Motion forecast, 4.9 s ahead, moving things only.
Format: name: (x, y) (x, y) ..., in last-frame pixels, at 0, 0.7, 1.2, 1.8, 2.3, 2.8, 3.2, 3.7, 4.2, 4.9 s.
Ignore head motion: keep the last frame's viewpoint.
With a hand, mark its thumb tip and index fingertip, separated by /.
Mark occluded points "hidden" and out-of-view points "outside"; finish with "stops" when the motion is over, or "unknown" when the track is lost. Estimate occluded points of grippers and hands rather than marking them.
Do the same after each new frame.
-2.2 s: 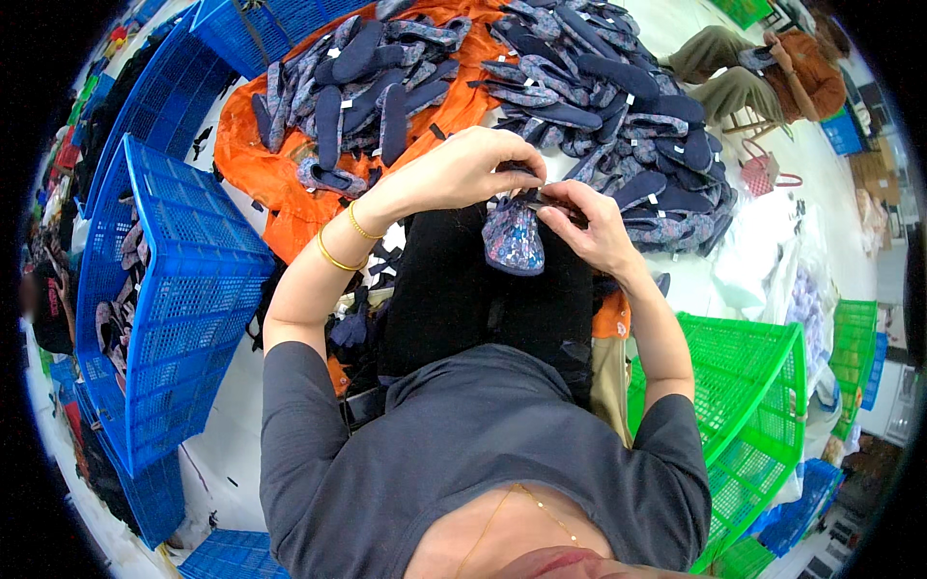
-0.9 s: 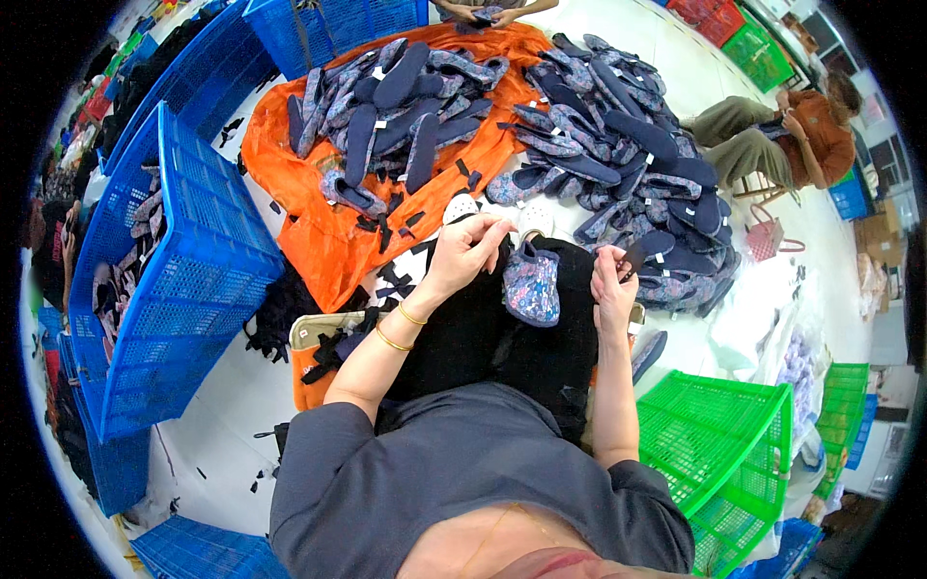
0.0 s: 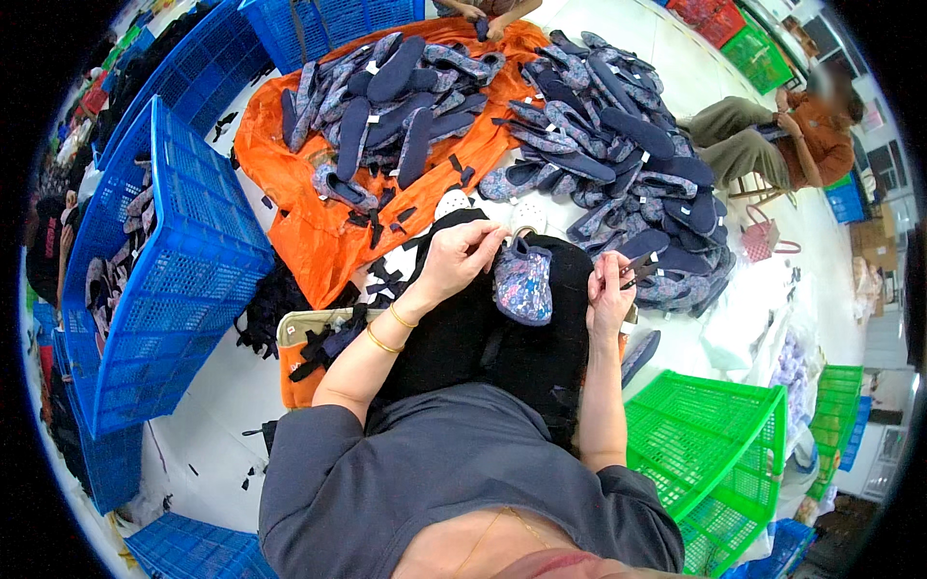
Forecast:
floral slipper with navy sole: (523, 282) (521, 283) (529, 281) (505, 251) (611, 271) (549, 256) (545, 251) (540, 255) (506, 261) (500, 274)
small dark thread snips: (636, 271) (638, 274) (628, 279) (635, 298) (710, 305) (671, 294) (642, 286) (607, 276) (585, 267) (547, 253)
left hand: (499, 236)/(505, 236) (497, 239)/(502, 235) (507, 289)/(525, 269) (454, 232)/(462, 217) (535, 294)/(545, 290) (510, 276)/(511, 242) (521, 279)/(514, 221) (520, 258)/(513, 234) (482, 231)/(490, 225) (481, 235)/(492, 226)
right hand: (613, 257)/(606, 257) (614, 259)/(607, 260) (619, 259)/(609, 262) (616, 288)/(614, 266) (663, 282)/(690, 264) (555, 257)/(576, 220) (546, 269)/(573, 214) (567, 285)/(580, 257) (572, 250)/(569, 231) (534, 264)/(545, 239)

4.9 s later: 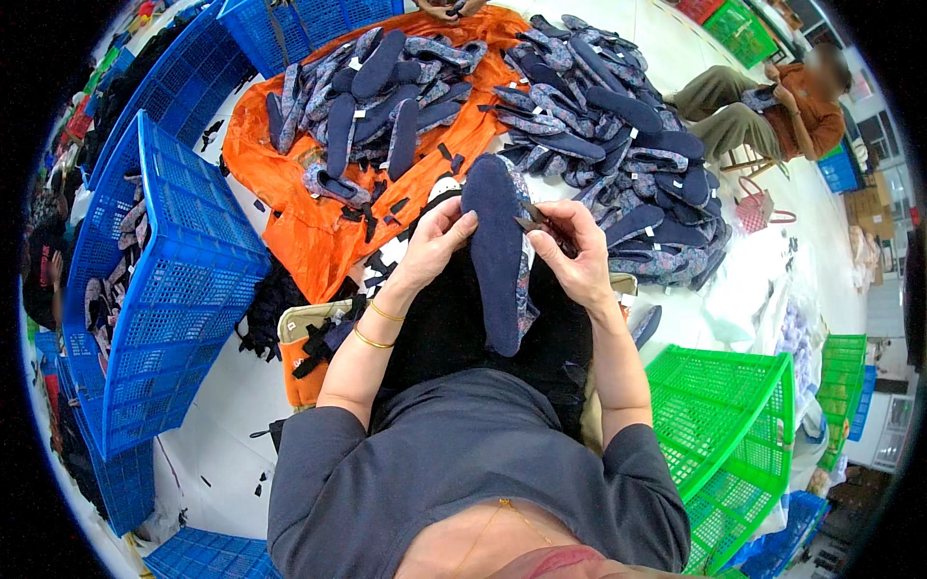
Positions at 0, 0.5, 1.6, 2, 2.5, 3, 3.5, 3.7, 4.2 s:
floral slipper with navy sole: (497, 252) (497, 253) (492, 256) (494, 257) (494, 257) (495, 221) (377, 68) stops
small dark thread snips: (542, 224) (545, 221) (539, 229) (537, 231) (532, 222) (622, 258) (669, 236) hidden hidden
left hand: (475, 212)/(486, 204) (476, 218)/(486, 208) (473, 221)/(483, 208) (471, 219)/(481, 209) (470, 216)/(482, 210) (452, 151)/(458, 159) (445, 200)/(453, 187) (433, 196)/(442, 184) (408, 197)/(415, 191)
right hand: (530, 237)/(539, 211) (532, 231)/(540, 216) (576, 217)/(570, 196) (533, 243)/(534, 225) (522, 237)/(530, 224) (637, 244)/(617, 236) (660, 221)/(647, 220) (624, 217)/(618, 220) (590, 156)/(595, 168)

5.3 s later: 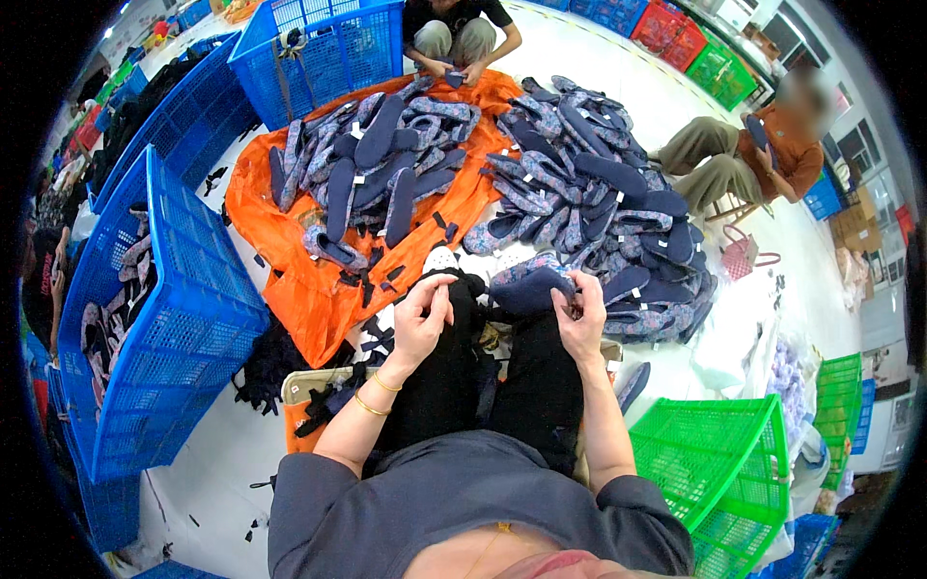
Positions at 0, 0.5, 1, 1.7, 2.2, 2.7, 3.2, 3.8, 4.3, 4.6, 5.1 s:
floral slipper with navy sole: (532, 287) (526, 288) (522, 287) (521, 292) (523, 292) (524, 289) (527, 291) (535, 308) (518, 325) (507, 320) (507, 317)
small dark thread snips: (572, 307) (567, 309) (558, 309) (563, 312) (562, 313) (564, 315) (568, 316) (580, 332) (558, 356) (566, 326) (576, 283)
left hand: (446, 291)/(454, 281) (454, 292)/(463, 283) (456, 293)/(465, 283) (450, 289)/(460, 280) (451, 288)/(460, 279) (453, 291)/(462, 280) (454, 289)/(463, 278) (517, 329)/(522, 287) (507, 294)/(512, 286) (515, 278)/(515, 271) (508, 291)/(513, 266)
right hand: (558, 293)/(573, 275) (552, 297)/(565, 278) (551, 302)/(562, 280) (549, 304)/(562, 281) (549, 305)/(561, 282) (548, 306)/(561, 283) (553, 302)/(567, 282) (552, 330)/(559, 306) (531, 355)/(534, 329) (548, 323)/(541, 309) (540, 280)/(534, 287)

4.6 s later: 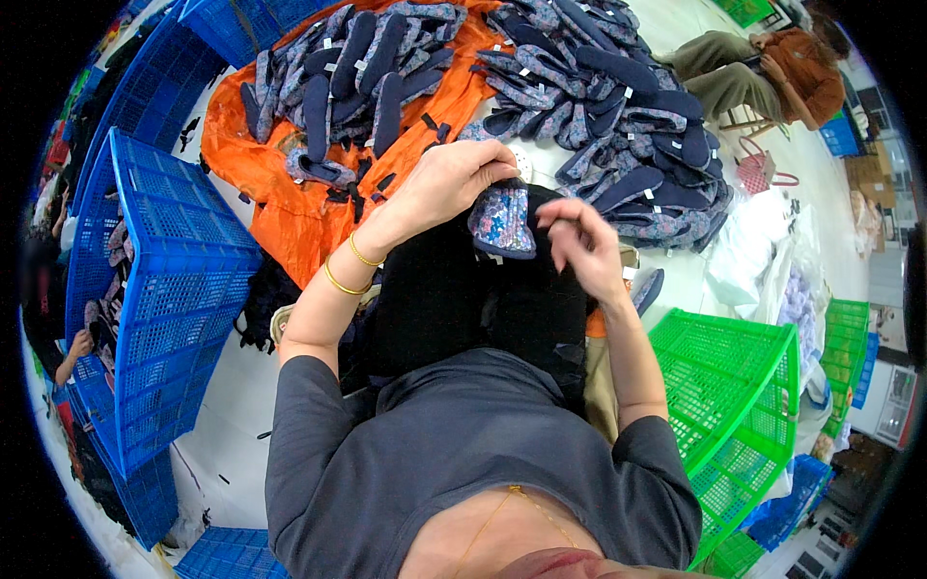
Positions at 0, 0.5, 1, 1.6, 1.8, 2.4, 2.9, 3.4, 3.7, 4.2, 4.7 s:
small dark thread snips: (574, 228) (584, 176) (601, 166) (549, 186) (555, 189) (537, 172) (533, 177) (566, 188) (552, 179) (531, 184) (522, 184)
left hand: (509, 171)/(508, 164) (502, 187)/(507, 159) (533, 176)/(520, 165) (527, 166)/(529, 158) (525, 164)/(527, 156) (529, 156)/(532, 150) (526, 155)/(529, 151) (456, 159)/(461, 156) (490, 199)/(483, 188) (491, 190)/(484, 187) (493, 182)/(490, 184)
right hand: (552, 223)/(543, 208) (541, 172)/(533, 181) (568, 158)/(564, 156) (537, 194)/(541, 179) (543, 197)/(548, 177) (523, 189)/(534, 164) (529, 189)/(532, 171) (559, 196)/(563, 184) (544, 194)/(548, 170) (532, 198)/(543, 176) (522, 194)/(537, 177)

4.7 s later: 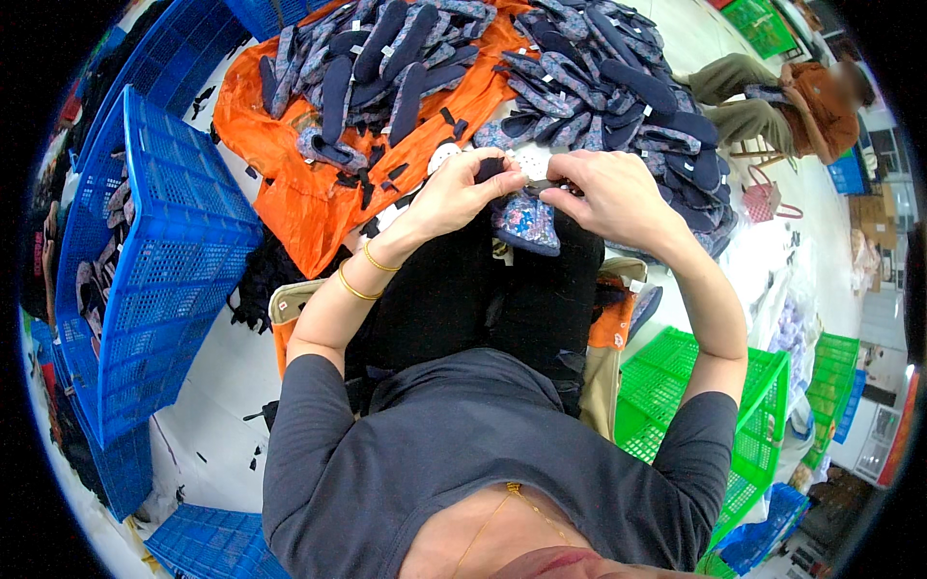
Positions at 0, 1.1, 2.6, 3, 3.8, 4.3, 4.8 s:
floral slipper with navy sole: (526, 221) (526, 224) (500, 130) (559, 184) (493, 228) (501, 247) (504, 256)
small dark thread snips: (549, 187) (583, 166) (782, 461) (620, 247) (605, 242) stops
left hand: (519, 182)/(515, 183) (524, 179)/(517, 175) (486, 162)/(475, 138) (527, 291)/(542, 297) (499, 246)/(507, 226) (502, 270)/(512, 244) (502, 276)/(518, 253)
right hand: (549, 196)/(565, 182) (551, 203)/(541, 189) (715, 484)/(690, 510) (590, 230)/(585, 223) (606, 248)/(618, 225) (582, 242)/(594, 224) (587, 251)/(599, 232)

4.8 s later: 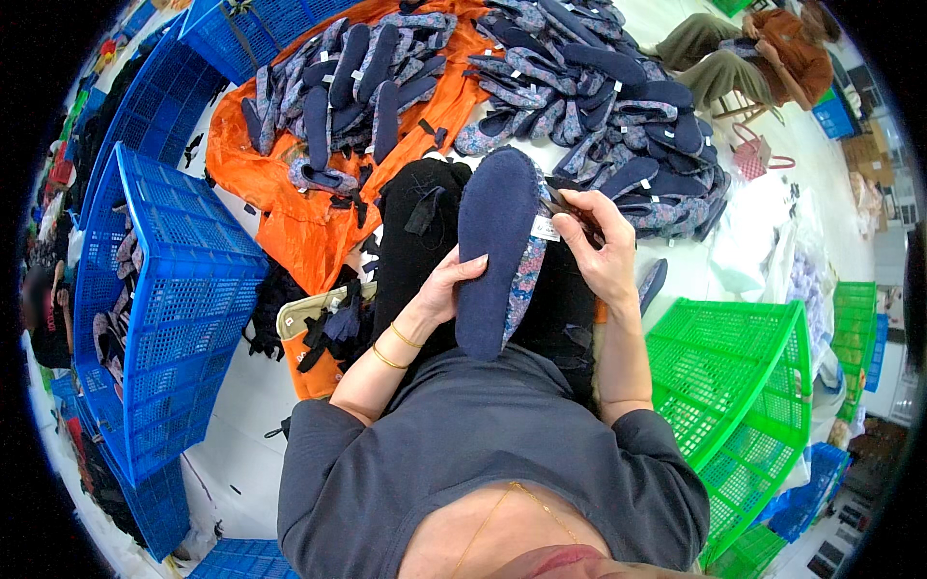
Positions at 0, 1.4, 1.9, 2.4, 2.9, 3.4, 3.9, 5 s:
floral slipper with navy sole: (500, 250) (509, 258) (442, 153) (380, 66) stops
floral slipper with navy sole: (626, 177) (626, 177) (626, 177) (624, 170) (613, 143) (561, 103) (475, 229) (491, 252)
small dark thread snips: (569, 211) hidden hidden hidden hidden (605, 134) (584, 205) (556, 210)
left hand: (484, 259)/(500, 238) (487, 257)/(494, 226) (431, 130)/(435, 123) (441, 145)/(446, 140) (448, 147)/(454, 140) (513, 193)/(494, 145) (477, 240)/(510, 212) (495, 218)/(499, 205)
right hand: (557, 219)/(566, 199) (573, 189)/(574, 183) (653, 205)/(651, 206) (620, 185)/(621, 193) (620, 162)/(621, 172) (578, 129)/(586, 153) (549, 196)/(532, 195) (541, 231)/(545, 197)

